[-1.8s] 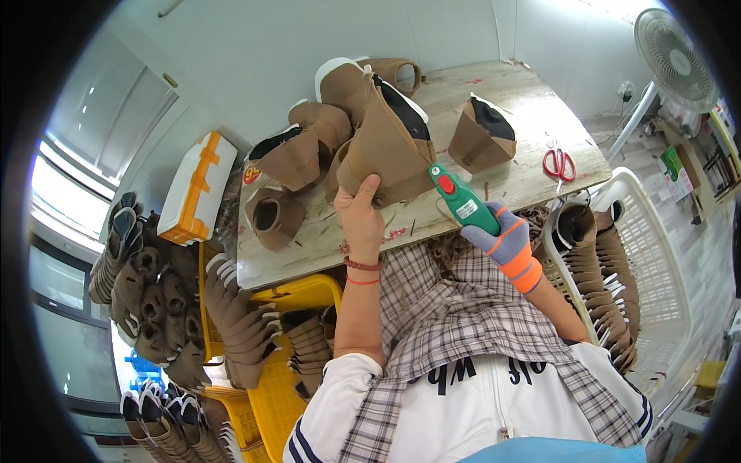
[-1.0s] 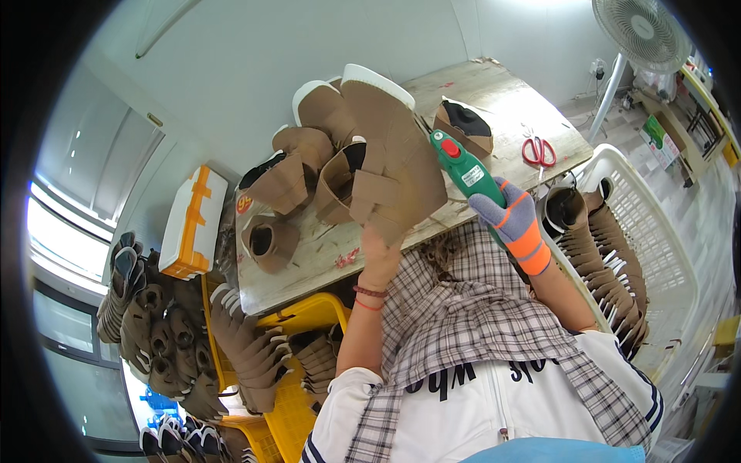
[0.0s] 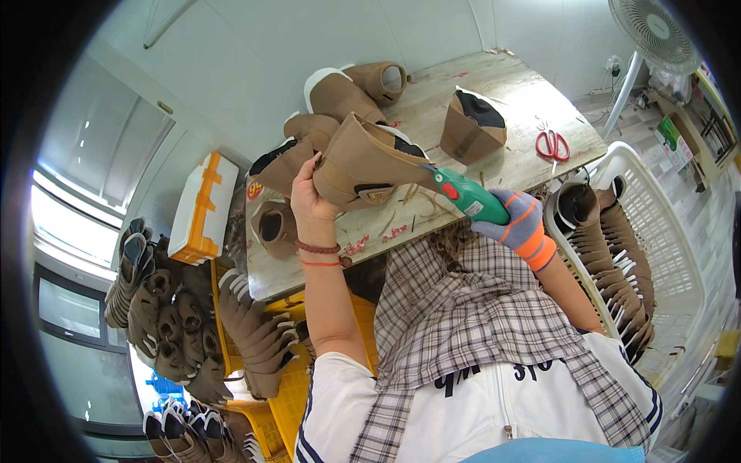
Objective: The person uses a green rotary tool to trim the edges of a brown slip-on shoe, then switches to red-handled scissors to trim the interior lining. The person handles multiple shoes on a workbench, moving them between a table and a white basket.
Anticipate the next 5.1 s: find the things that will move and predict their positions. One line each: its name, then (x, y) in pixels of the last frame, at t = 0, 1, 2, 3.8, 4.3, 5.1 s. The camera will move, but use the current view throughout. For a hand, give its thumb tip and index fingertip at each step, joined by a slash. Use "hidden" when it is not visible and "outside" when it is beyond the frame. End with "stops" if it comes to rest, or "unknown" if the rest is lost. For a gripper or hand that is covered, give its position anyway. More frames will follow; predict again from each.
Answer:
green rotary trimming tool: (469, 197) (504, 167) (495, 182) (487, 192) (487, 179) (513, 126)
brown shoe upper with white toe: (365, 162) (287, 105) (293, 107) stops
brown shoe upper with white toe: (472, 127) (472, 127) (436, 122) (386, 140) (408, 130) (433, 83)
left hand: (312, 157)/(322, 148) (297, 127)/(294, 119) (423, 151)/(417, 134) (333, 130)/(347, 124) (370, 125)/(384, 113) (412, 113)/(416, 106)
right hand: (472, 228)/(486, 197) (499, 195)/(511, 181) (491, 209)/(506, 193) (487, 220)/(502, 194) (484, 210)/(500, 186) (508, 138)/(524, 139)

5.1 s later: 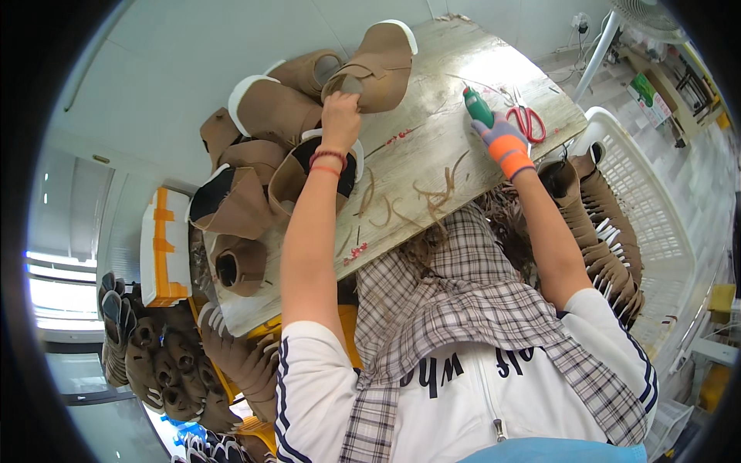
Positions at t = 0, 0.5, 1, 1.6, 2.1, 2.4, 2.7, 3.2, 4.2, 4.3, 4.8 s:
green rotary trimming tool: (478, 109) (472, 104) (480, 111) (480, 111) (480, 111) (480, 111) (480, 111) (480, 111) (483, 145) (477, 178) (456, 222)
brown shoe upper with white toe: (376, 69) (397, 84) stops
brown shoe upper with white toe: (559, 183) (559, 183) (559, 183) (559, 183) (559, 183) (559, 183) (567, 174) (564, 194) (355, 206) (352, 203) (326, 208)
left hand: (356, 109)/(360, 100) (450, 164)/(458, 138) (436, 275)/(423, 234) (447, 242)/(454, 232) (450, 260)/(457, 247) (455, 263)/(463, 250) (457, 263)/(466, 250) (511, 246)/(508, 219) (288, 222)/(300, 206) (288, 218)/(300, 203) (264, 228)/(276, 208)
right hand: (473, 122)/(492, 118) (474, 107)/(491, 91) (537, 152)/(543, 135) (592, 275)/(593, 275) (601, 273)/(600, 282) (587, 238)/(596, 231) (558, 202)/(564, 186) (596, 177)/(581, 176) (491, 166)/(494, 160) (489, 211)/(496, 178) (472, 254)/(478, 211)

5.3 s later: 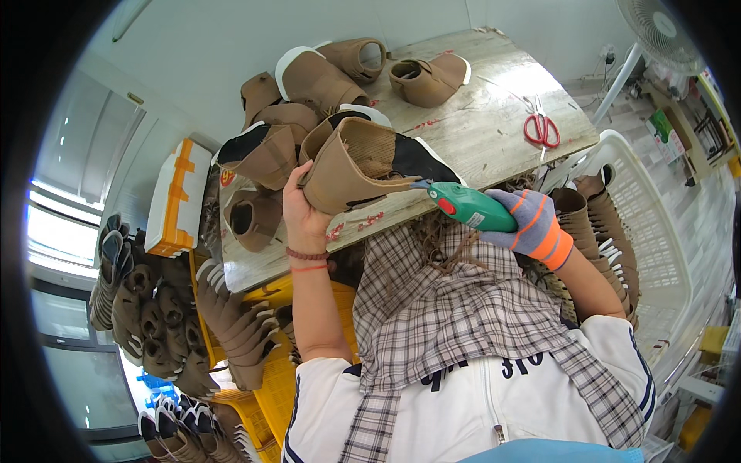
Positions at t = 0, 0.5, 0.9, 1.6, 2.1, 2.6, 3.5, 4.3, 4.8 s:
green rotary trimming tool: (470, 206) (460, 203) (460, 184) (461, 157) (468, 151) (488, 136) (476, 121) stops
red-handled scissors: (540, 125) (540, 125) (540, 125) (540, 125) (540, 125) (540, 125) (547, 123) (480, 202) (409, 257)
brown shoe upper with white toe: (365, 166) (375, 160) (370, 128) (379, 117) (390, 121) (392, 134) (399, 181) (387, 285) (379, 286)
left hand: (307, 164)/(331, 143) (323, 159)/(343, 142) (348, 171)/(342, 142) (401, 186)/(398, 184) (412, 193)/(414, 185) (399, 203)/(401, 194) (407, 247)/(410, 244) (331, 291)/(344, 296) (332, 290)/(342, 283)
right hand: (484, 236)/(489, 197) (472, 236)/(477, 193) (466, 218)/(473, 185) (464, 188)/(471, 169) (469, 180)/(475, 169) (488, 152)/(494, 156) (549, 124)/(564, 125) (486, 211)/(485, 196) (435, 256)/(424, 238)

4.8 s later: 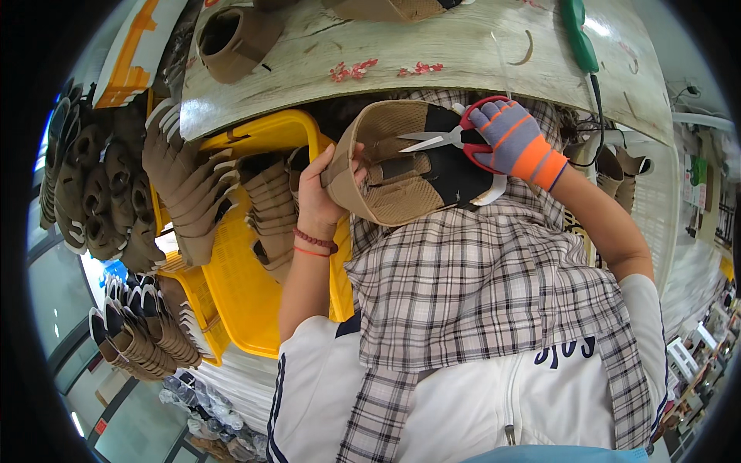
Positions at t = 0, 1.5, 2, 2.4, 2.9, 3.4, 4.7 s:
red-handled scissors: (457, 137) (453, 126) (451, 129) (456, 127) (480, 139) (484, 141) (500, 156)
brown shoe upper with white toe: (405, 162) (417, 150) (417, 150) (418, 151) stops
left hand: (327, 149)/(344, 141) (340, 131)/(357, 141) (339, 132)/(356, 142) (340, 133)/(357, 143) (340, 133)/(357, 143) (338, 134)/(357, 143) (347, 124)/(362, 127)
right hand: (479, 148)/(475, 120) (473, 132)/(474, 117) (466, 138)/(471, 121) (470, 135)/(476, 120) (490, 149)/(495, 133) (496, 147)/(495, 116) (512, 174)/(518, 180)

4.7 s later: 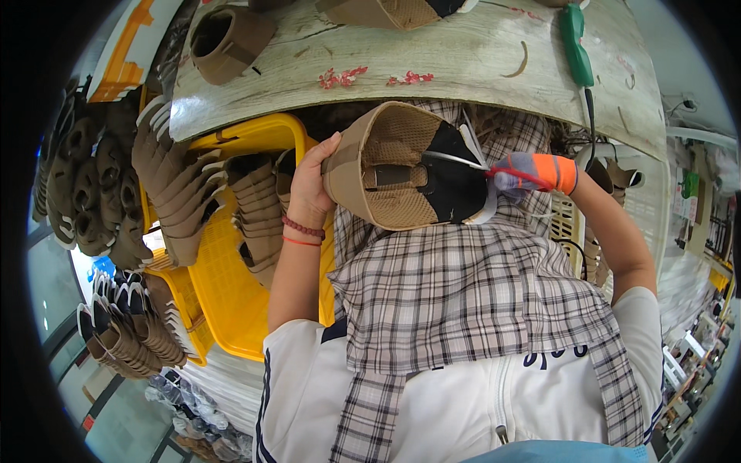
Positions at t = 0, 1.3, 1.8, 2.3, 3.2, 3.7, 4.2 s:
red-handled scissors: (486, 169) (438, 163) (441, 164) (432, 172) (444, 198) (451, 195) (463, 181)
brown shoe upper with white toe: (405, 166) (398, 177) (399, 177) (399, 176) (390, 186) stops
left hand: (334, 132)/(349, 135) (329, 139)/(342, 142) (332, 139)/(344, 140) (333, 135)/(346, 138) (352, 206)/(353, 191) (358, 199)/(361, 179) (332, 192)/(332, 188)
right hand: (498, 188)/(504, 193) (430, 162)/(467, 199) (428, 163)/(469, 203) (419, 184)/(460, 200) (468, 208)/(470, 187) (473, 202)/(473, 182) (482, 189)/(481, 167)

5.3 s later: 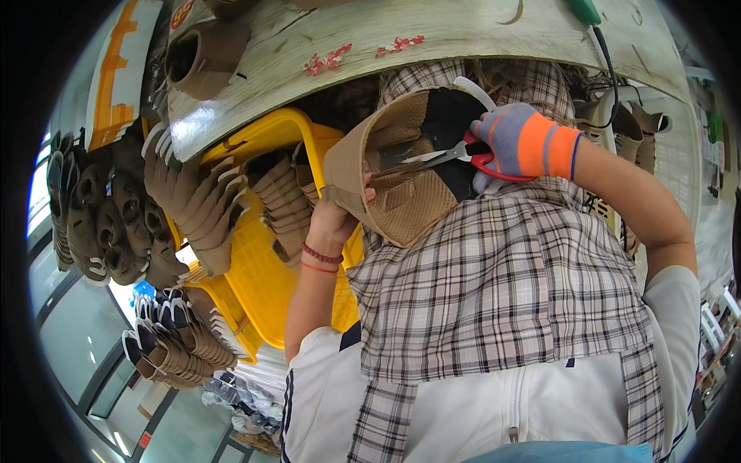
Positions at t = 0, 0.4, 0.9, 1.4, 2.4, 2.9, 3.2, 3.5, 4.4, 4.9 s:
red-handled scissors: (462, 152) (460, 157) (443, 166) (428, 155) (486, 134) outside outside hidden (452, 104) (476, 110)
brown shoe upper with white toe: (403, 164) (404, 162) (404, 162) (400, 159) (406, 152) (250, 81) (280, 80) (436, 4) (397, 135) (409, 137)
left hand: (367, 190)/(363, 173) (368, 191)/(368, 173) (369, 191)/(366, 173) (366, 188)/(366, 174) (366, 166)/(362, 155) (212, 162)/(211, 119) (247, 149)/(249, 107) (404, 25)/(431, 0) (348, 173)/(357, 171) (354, 132)/(357, 112)
right hand: (481, 165)/(485, 137) (477, 174)/(486, 145) (462, 171)/(469, 151) (457, 155)/(455, 131) (488, 166)/(500, 132) outside outside unknown

